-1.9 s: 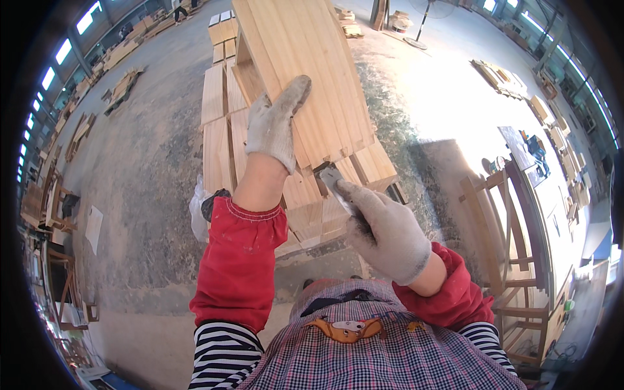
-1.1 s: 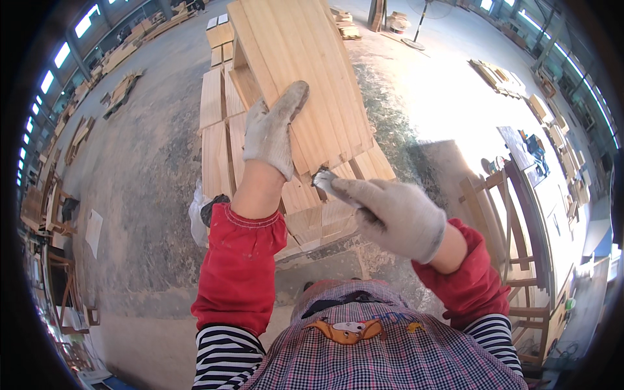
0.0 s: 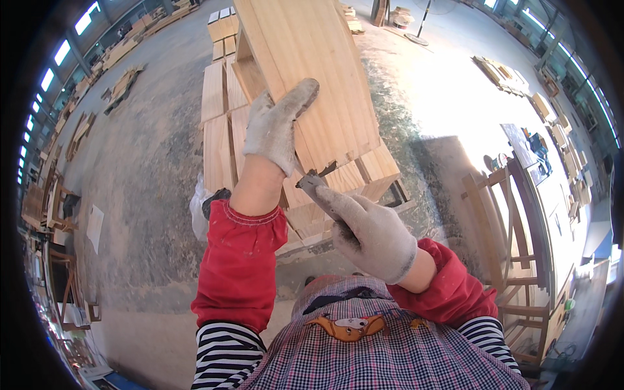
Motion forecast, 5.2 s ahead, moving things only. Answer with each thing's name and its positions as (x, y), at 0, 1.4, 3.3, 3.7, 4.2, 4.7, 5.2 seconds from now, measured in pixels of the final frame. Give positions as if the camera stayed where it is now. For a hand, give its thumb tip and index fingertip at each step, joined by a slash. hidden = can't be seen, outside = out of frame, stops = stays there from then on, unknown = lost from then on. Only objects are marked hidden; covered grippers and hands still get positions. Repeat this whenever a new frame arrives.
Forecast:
metal putty knife: (322, 197) (325, 202) (353, 190) (361, 182) (365, 183) (376, 173) (384, 171)
left hand: (312, 82)/(306, 77) (309, 83)/(304, 77) (309, 91)/(301, 81) (307, 90)/(300, 81) (303, 90)/(296, 82) (301, 92)/(292, 83) (298, 91)/(283, 80)
right hand: (345, 227)/(325, 187) (349, 231)/(332, 195) (368, 223)/(358, 183) (374, 213)/(363, 176) (376, 209)/(369, 176) (385, 200)/(377, 168) (391, 195)/(384, 165)

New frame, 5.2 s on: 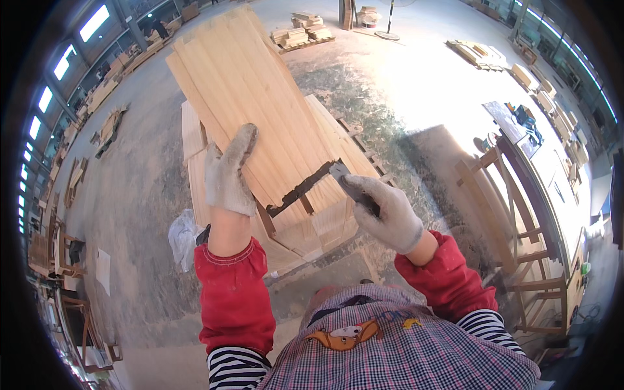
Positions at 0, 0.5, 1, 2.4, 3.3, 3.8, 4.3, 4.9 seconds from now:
light wooden drawer frame: (252, 105) (249, 109) (250, 105) (250, 114) (253, 117) stops
metal putty knife: (351, 185) (352, 192) (332, 204) (300, 222) (349, 203) (310, 233) (305, 220) (316, 219)
left hand: (247, 129)/(237, 117) (246, 132)/(236, 118) (247, 132)/(238, 117) (253, 132)/(250, 121) (254, 136)/(253, 123) (256, 140)/(254, 128) (256, 137)/(254, 126) (254, 142)/(249, 127)
right hand: (363, 208)/(350, 180) (362, 214)/(350, 187) (345, 225)/(333, 201) (343, 240)/(302, 210) (380, 218)/(342, 194) (337, 257)/(311, 225) (345, 237)/(309, 216) (359, 234)/(321, 214)

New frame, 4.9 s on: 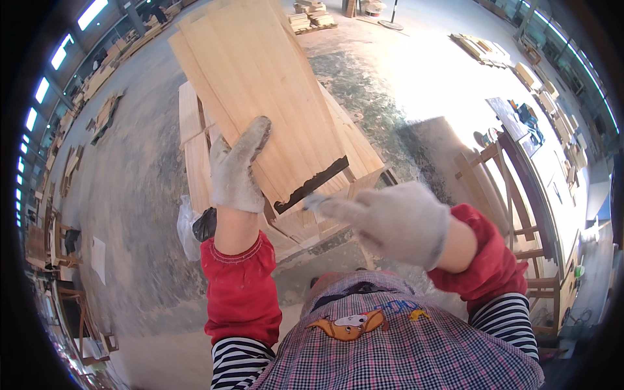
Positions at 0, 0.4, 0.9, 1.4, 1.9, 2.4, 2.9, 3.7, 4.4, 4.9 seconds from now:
light wooden drawer frame: (259, 99) (254, 101) (255, 98) (259, 100) (260, 101) (282, 127) (273, 128) (274, 129) (278, 129) (276, 134)
metal putty knife: (324, 207) (366, 179) (369, 175) (372, 174) (380, 177) (391, 148) (296, 151) (288, 153) (340, 132) (306, 152)
left hand: (262, 122)/(255, 106) (255, 125)/(244, 108) (255, 126)/(248, 112) (256, 127)/(246, 112) (258, 128)/(250, 114) (295, 167)/(292, 150) (311, 191)/(313, 175) (316, 195)/(319, 177) (312, 194)/(310, 175) (312, 199)/(310, 180)
right hand: (368, 223)/(329, 202) (396, 198)/(363, 171) (391, 191)/(368, 166) (391, 192)/(371, 166) (398, 195)/(375, 168) (409, 178)/(386, 140) (321, 193)/(299, 139) (347, 185)/(295, 144) (373, 158)/(339, 116) (363, 178)/(321, 140)

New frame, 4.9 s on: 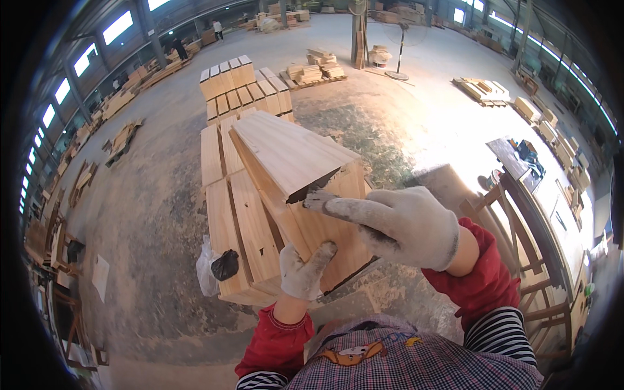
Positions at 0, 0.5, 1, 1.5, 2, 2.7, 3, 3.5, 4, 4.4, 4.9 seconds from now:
metal putty knife: (330, 207) (392, 175) (351, 189) (395, 177) (375, 200) (337, 218) (329, 224) (315, 233) (308, 232) (377, 181) (331, 215)
right hand: (374, 228)/(342, 198) (411, 194)/(386, 166) (385, 209)/(353, 180) (417, 195)/(391, 169) (393, 222)/(375, 188) (356, 248)/(343, 214) (343, 255)/(329, 220) (332, 258)/(316, 231) (343, 257)/(313, 231) (412, 197)/(386, 180) (375, 233)/(341, 209)

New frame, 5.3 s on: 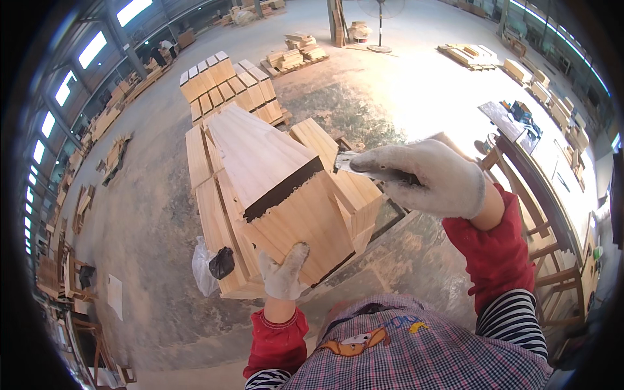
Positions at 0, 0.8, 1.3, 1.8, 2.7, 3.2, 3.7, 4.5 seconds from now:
light wooden drawer frame: (273, 195) (271, 198) (270, 202) (268, 211) (260, 223) (251, 278) (301, 293) (272, 209)
metal putty knife: (363, 168) (347, 173) (356, 205) (407, 208) (411, 241) (371, 232) (382, 218) (411, 241)
left hand: (304, 249)/(299, 238) (299, 254)/(298, 243) (294, 264)/(291, 252) (286, 296)/(284, 270) (225, 228)/(227, 205) (208, 353)/(212, 337) (221, 311)/(215, 313) (246, 160)/(246, 151)
right hand: (399, 179)/(364, 158) (385, 186)/(349, 168) (381, 209)/(348, 200) (410, 198)/(401, 197) (412, 233)/(406, 234) (375, 228)/(365, 223) (384, 214)/(375, 206) (413, 238)/(409, 228)

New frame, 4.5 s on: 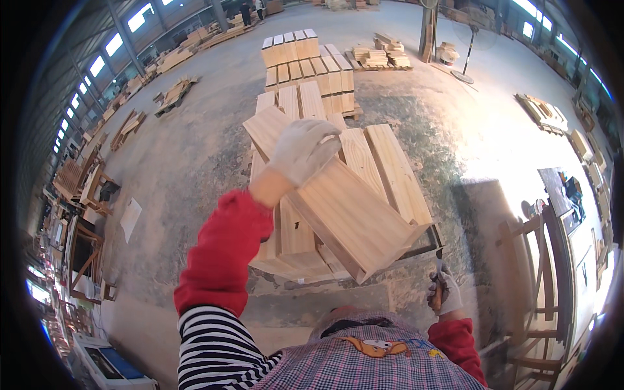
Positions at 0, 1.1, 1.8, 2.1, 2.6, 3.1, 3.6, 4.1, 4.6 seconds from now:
light wooden drawer frame: (336, 200) (328, 167) (304, 131) (301, 132) stops
metal putty knife: (439, 275) (427, 253) (347, 238) (340, 235) (340, 241) (349, 232) (357, 230) (350, 233) (345, 245)
left hand: (329, 144)/(330, 136) (368, 246)/(369, 231) (303, 143)/(308, 133) (303, 145)/(308, 134) (300, 144)/(306, 135) (298, 147)/(304, 135) (297, 147)/(302, 135) (312, 166)/(297, 134) (296, 147)/(301, 135)
right hand: (442, 273)/(441, 262) (433, 240)/(434, 221) (363, 264)/(351, 230) (359, 265)/(346, 231) (358, 269)/(346, 235) (365, 260)/(351, 227) (368, 257)/(358, 225) (362, 256)/(352, 230) (355, 265)/(346, 240)

